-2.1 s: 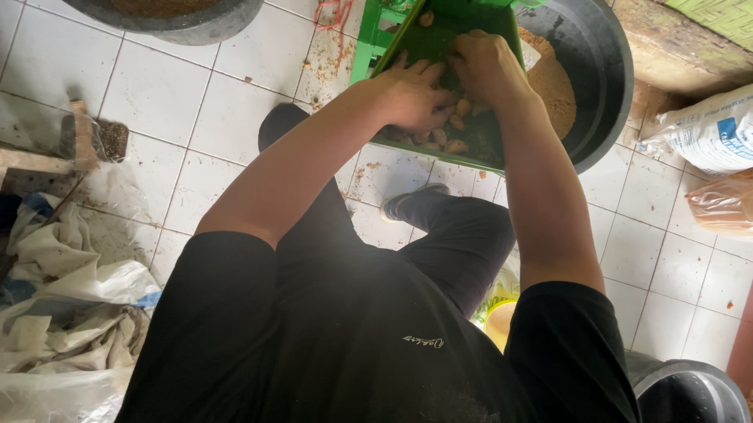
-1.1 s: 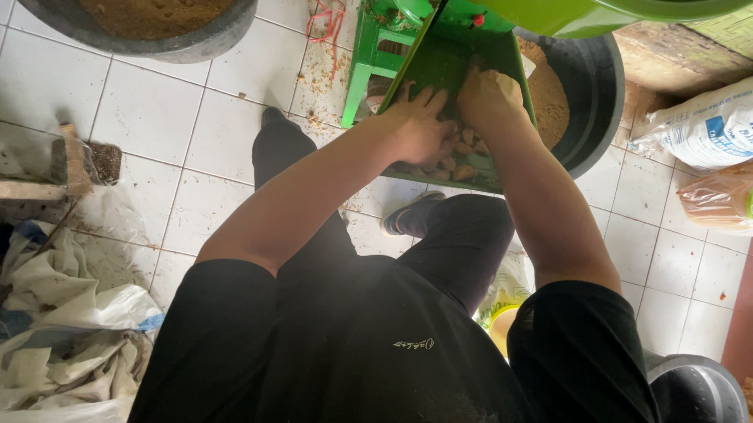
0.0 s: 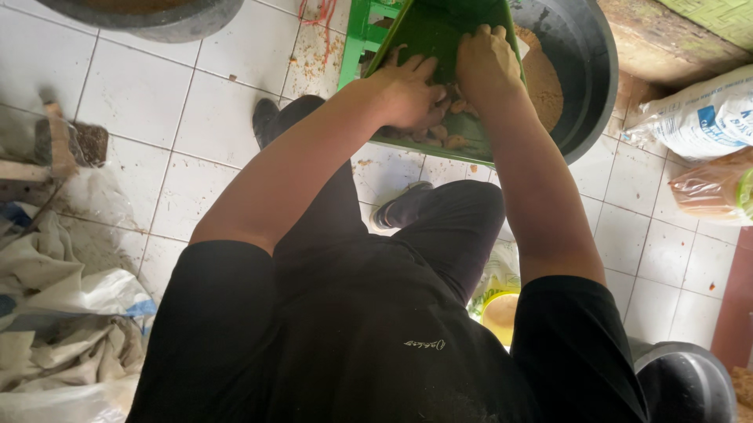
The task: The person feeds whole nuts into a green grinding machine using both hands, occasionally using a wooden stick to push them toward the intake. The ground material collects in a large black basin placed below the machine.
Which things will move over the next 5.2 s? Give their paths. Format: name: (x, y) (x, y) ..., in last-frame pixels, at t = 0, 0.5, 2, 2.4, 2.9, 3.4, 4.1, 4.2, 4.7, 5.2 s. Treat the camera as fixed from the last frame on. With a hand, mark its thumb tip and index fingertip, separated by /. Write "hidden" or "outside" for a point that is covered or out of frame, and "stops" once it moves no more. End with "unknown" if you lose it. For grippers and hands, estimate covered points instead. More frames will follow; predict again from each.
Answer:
bunch of light brown nuts: (438, 120) (440, 135) (430, 143) (430, 145) (427, 146) (435, 142) (451, 132) stops
left hand: (442, 112)/(438, 100) (447, 126)/(457, 100) (447, 128)/(446, 107) (450, 125)/(444, 107) (448, 125)/(445, 101) (445, 133)/(455, 81) (455, 146)/(460, 111) stops
right hand: (468, 65)/(470, 52) (470, 91)/(473, 41) (464, 72)/(457, 19) (461, 64)/(464, 28) (463, 60)/(471, 40) (471, 108)/(474, 100) (465, 152)/(463, 136) (466, 148)/(462, 130) stops

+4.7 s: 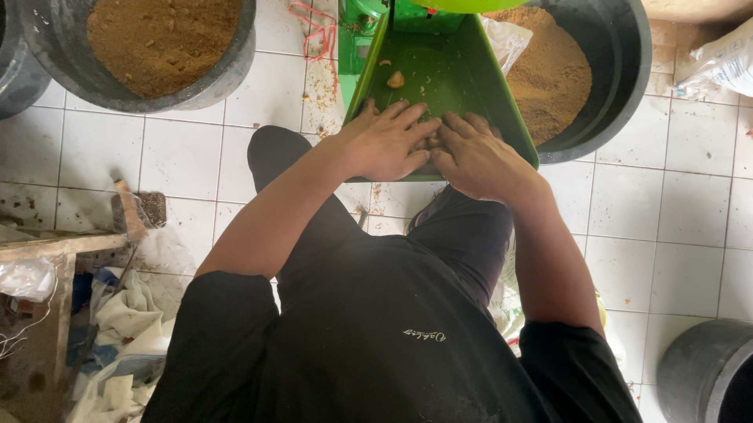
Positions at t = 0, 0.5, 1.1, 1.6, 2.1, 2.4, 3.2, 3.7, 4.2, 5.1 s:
bunch of light brown nuts: (428, 143) (429, 144) (446, 150) (440, 149) (437, 152) (436, 152) (425, 145) (428, 144) (440, 144) (435, 146)
left hand: (427, 157)/(434, 118) (427, 156)/(434, 117) (423, 155)/(433, 124) (422, 156)/(432, 123) (420, 156)/(431, 124) (418, 155)/(429, 122) (428, 158)/(437, 120) (433, 166)/(440, 130) (428, 166)/(436, 142) (426, 166)/(437, 137)
right hand: (440, 153)/(435, 138) (439, 154)/(432, 139) (455, 104)/(431, 69) (437, 75)/(426, 37) (435, 81)/(438, 47) (442, 122)/(446, 94) (437, 146)/(444, 138) (441, 156)/(437, 153) (423, 109)/(391, 68) (443, 137)/(432, 127)

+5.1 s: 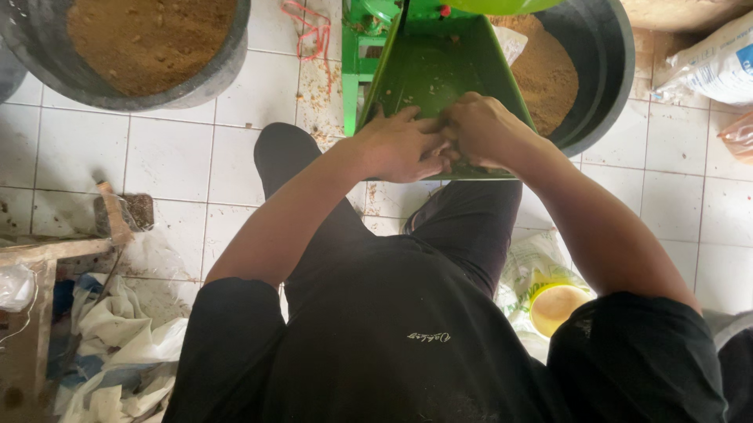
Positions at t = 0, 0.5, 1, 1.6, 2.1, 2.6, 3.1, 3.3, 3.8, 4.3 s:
left hand: (444, 168)/(452, 141) (443, 168)/(453, 122) (444, 165)/(447, 154) (444, 169)/(451, 157) (441, 164)/(455, 154) (439, 163)/(453, 144) (442, 163)/(450, 120) (442, 164)/(449, 138) (436, 167)/(457, 146) (435, 168)/(453, 147)
right hand: (457, 140)/(445, 130) (460, 144)/(463, 126) (480, 111)/(463, 80) (456, 80)/(443, 33) (444, 77)/(441, 50) (461, 142)/(439, 112) (461, 160)/(467, 152) (464, 130)/(475, 120) (469, 112)/(456, 89) (453, 81)/(446, 48)

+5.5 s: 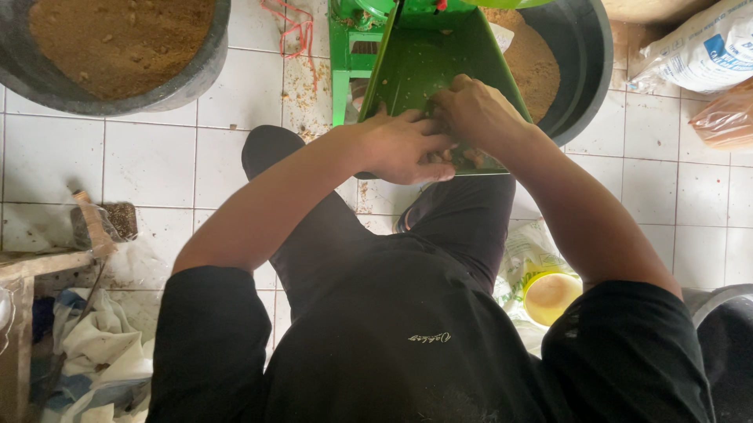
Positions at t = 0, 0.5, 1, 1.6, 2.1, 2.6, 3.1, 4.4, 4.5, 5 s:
left hand: (444, 178)/(453, 143) (428, 199)/(456, 145) (428, 195)/(458, 147) (428, 192)/(457, 147) (427, 189)/(458, 145) (426, 191)/(457, 145) (426, 190)/(457, 144) (427, 181)/(456, 138) (427, 181)/(456, 137) (430, 181)/(451, 125)
right hand: (444, 122)/(432, 101) (463, 87)/(458, 53) (450, 71)/(444, 37) (446, 114)/(446, 104) (474, 96)/(471, 77) (469, 90)/(452, 31) (461, 88)/(458, 70) (493, 120)/(495, 111) (490, 126)/(492, 114) (463, 148)/(467, 135)

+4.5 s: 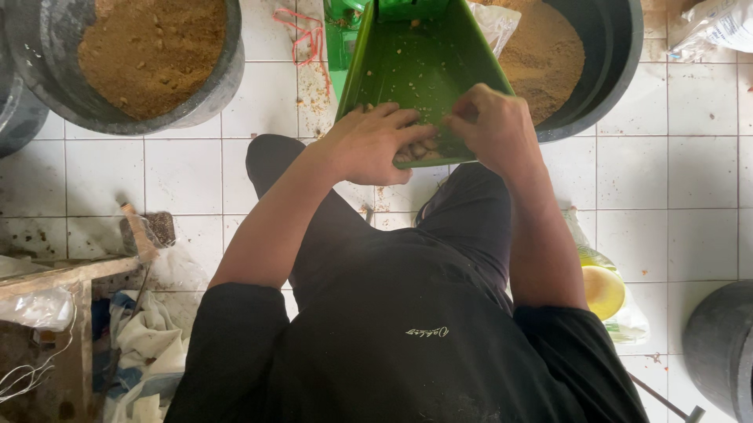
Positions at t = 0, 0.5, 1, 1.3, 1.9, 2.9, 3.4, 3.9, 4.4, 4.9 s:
bunch of light brown nuts: (415, 145) (414, 145) (421, 136) (423, 131) (426, 124) (422, 120) (419, 119) (426, 128) (420, 137) (420, 135)
left hand: (404, 176)/(432, 129) (407, 176)/(426, 117) (423, 121)/(416, 116) (420, 119)/(417, 112) (417, 114)/(409, 113) (406, 116)/(407, 84) (407, 122)/(403, 90) (409, 137)/(412, 126) stops
right hand: (462, 114)/(464, 102) (433, 139)/(439, 126) (430, 118)/(438, 110) (433, 112)/(437, 108) (434, 112)/(438, 117) (471, 88)/(470, 83) (443, 94)/(416, 75) (448, 78)/(410, 46) (426, 79)/(420, 15) (430, 49)/(419, 20)

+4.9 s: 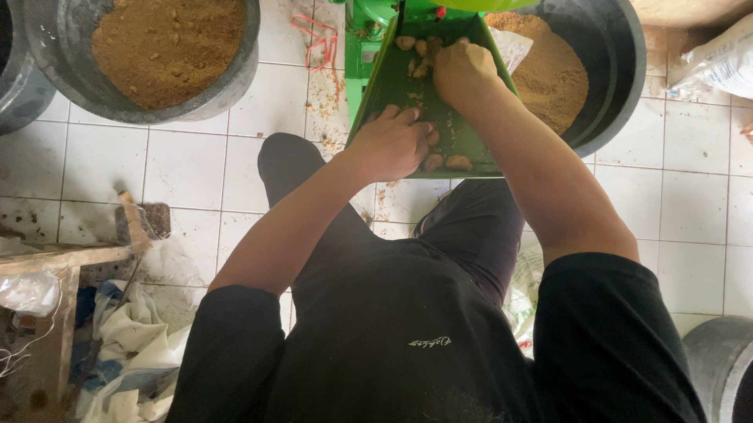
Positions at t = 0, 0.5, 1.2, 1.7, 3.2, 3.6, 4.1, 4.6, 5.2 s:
left hand: (424, 155)/(428, 139) (424, 156)/(427, 138) (426, 156)/(427, 135) (418, 152)/(424, 138) (416, 153)/(414, 145) (419, 151)/(419, 133) stops
right hand: (445, 70)/(437, 42) (449, 66)/(443, 48) (448, 68)/(445, 62) (438, 62)/(421, 42) (461, 73)/(451, 62) (436, 60)/(423, 49) (428, 56)/(418, 43) (418, 73)/(417, 47) (448, 88)/(450, 77)

